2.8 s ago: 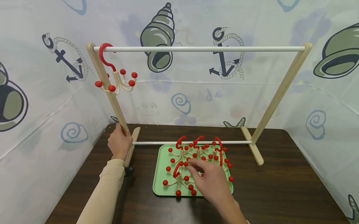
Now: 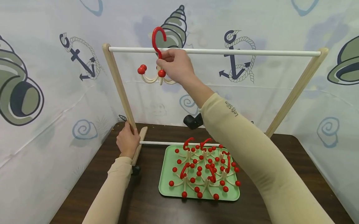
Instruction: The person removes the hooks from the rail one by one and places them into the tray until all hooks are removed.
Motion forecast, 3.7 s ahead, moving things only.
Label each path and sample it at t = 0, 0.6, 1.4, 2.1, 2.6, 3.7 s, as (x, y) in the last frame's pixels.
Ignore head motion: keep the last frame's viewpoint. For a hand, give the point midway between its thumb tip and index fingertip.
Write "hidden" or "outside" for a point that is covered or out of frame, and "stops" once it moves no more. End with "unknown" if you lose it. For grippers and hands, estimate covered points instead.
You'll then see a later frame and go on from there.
red and cream multi-prong hook: (161, 64) (187, 69) (172, 132) (168, 153) (169, 155) (177, 158)
right hand: (153, 62) (181, 66) (166, 131) (163, 152) (167, 153) (177, 147)

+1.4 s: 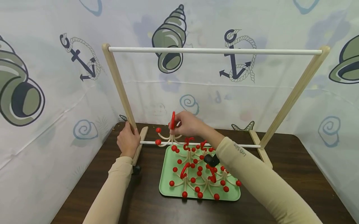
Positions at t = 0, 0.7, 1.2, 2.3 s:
red and cream multi-prong hook: (172, 132) (168, 153) (169, 155) (177, 158)
right hand: (166, 131) (163, 152) (168, 153) (177, 147)

